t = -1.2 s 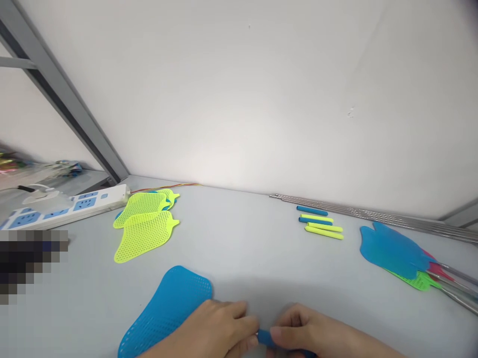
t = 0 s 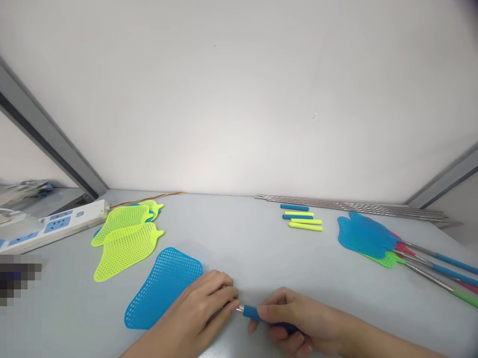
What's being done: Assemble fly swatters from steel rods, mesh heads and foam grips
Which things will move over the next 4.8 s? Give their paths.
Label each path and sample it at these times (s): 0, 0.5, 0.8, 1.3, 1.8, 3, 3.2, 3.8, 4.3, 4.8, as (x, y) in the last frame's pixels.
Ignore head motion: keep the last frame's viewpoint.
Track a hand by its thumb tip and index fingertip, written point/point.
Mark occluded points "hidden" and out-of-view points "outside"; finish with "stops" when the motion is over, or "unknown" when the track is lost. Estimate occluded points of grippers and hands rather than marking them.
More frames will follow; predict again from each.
blue fly swatter with steel shaft and blue grip: (183, 289) (228, 224) (219, 236) (211, 250) (213, 257) (229, 232) (231, 230) (232, 225) (232, 224) (268, 196)
neon yellow mesh swatter head: (128, 250) (128, 250) (128, 250) (128, 250) (128, 250) (128, 250) (128, 250) (137, 244) (157, 247) (178, 251)
left hand: (236, 305)/(243, 309) (230, 302)/(239, 315) (212, 259)/(231, 260) (196, 249)/(212, 246) (200, 256)/(214, 244) (180, 253)/(204, 250) (176, 234)/(185, 227) (160, 237)/(153, 218) (180, 242)/(168, 215) (195, 254)/(195, 227)
right hand: (266, 311)/(256, 333) (272, 276)/(256, 283) (268, 293)/(252, 304) (266, 305)/(253, 318) (271, 302)/(264, 318) (275, 288)/(263, 299) (276, 282)/(263, 294) (277, 276)/(263, 286) (280, 278)/(264, 287) (297, 243)/(282, 251)

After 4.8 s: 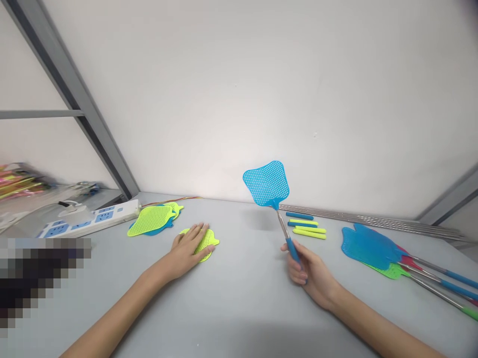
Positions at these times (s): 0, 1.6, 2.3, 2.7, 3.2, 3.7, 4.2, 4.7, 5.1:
blue fly swatter with steel shaft and blue grip: (273, 201) hidden hidden (382, 244) stops
neon yellow mesh swatter head: (196, 245) (217, 240) stops
left hand: (209, 248)/(210, 226) (232, 249)/(228, 226) (231, 249)/(228, 228) unknown

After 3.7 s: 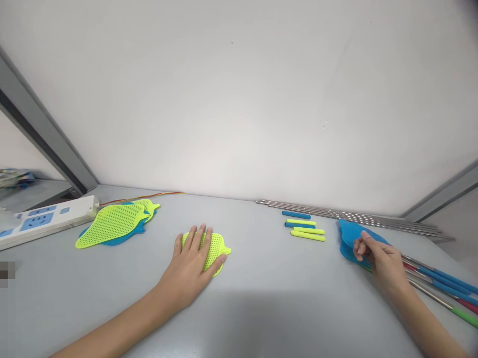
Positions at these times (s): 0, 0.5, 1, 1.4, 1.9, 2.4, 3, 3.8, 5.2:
neon yellow mesh swatter head: (204, 254) (204, 254) (204, 254) (204, 254) (204, 254) (204, 254) (204, 254) (204, 254) (173, 248)
long steel rod: hidden hidden hidden hidden hidden (348, 214) (354, 219) (356, 219) (357, 199)
right hand: (363, 237)/(363, 255) (337, 244)/(333, 263) (338, 237)/(325, 247) (329, 207)/(324, 214) (320, 212)/(320, 216) (319, 214)/(321, 214) (317, 216)/(318, 216) (318, 211)/(320, 212) (338, 201)/(333, 199)

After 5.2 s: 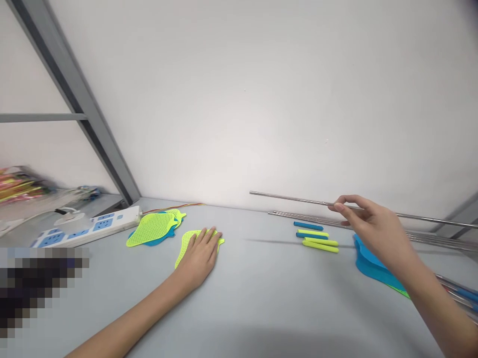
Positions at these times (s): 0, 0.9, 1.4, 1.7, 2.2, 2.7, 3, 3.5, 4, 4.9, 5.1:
neon yellow mesh swatter head: (198, 249) (177, 244) (171, 241) stops
long steel rod: (358, 208) (346, 218) (332, 228) (330, 230) (335, 231) (334, 235) (333, 246) (332, 289) (332, 286) (331, 293) (332, 291)
left hand: (218, 248)/(222, 236) (199, 233)/(203, 228) (219, 259)/(231, 245) (218, 256)/(232, 248) (210, 253)/(224, 249) (216, 253)/(220, 264) (215, 253)/(217, 264) (217, 254)/(219, 265) (215, 254)/(218, 264) (219, 273)/(215, 286) (220, 278)/(218, 291)
right hand: (340, 209)/(337, 208) (315, 227)/(313, 227) (296, 237)/(293, 240) (292, 241)/(289, 242) (291, 246)/(286, 239) (302, 256)/(298, 266) (312, 260)/(317, 275) (290, 260)/(291, 275) (286, 267)/(278, 282) (288, 281)/(285, 300) (288, 283)/(287, 304)

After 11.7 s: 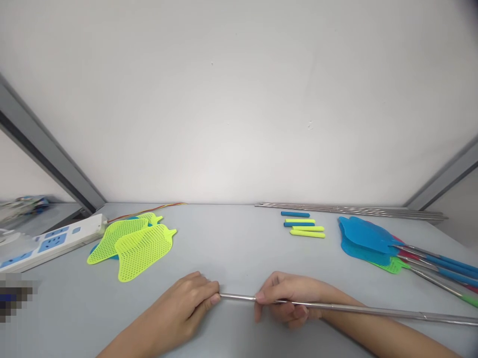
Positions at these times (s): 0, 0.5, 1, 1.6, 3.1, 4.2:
left hand: (218, 299)/(211, 314) (218, 299)/(213, 312) (219, 298)/(214, 311) (219, 299)/(215, 309) (226, 310)/(220, 324) (222, 302)/(216, 307)

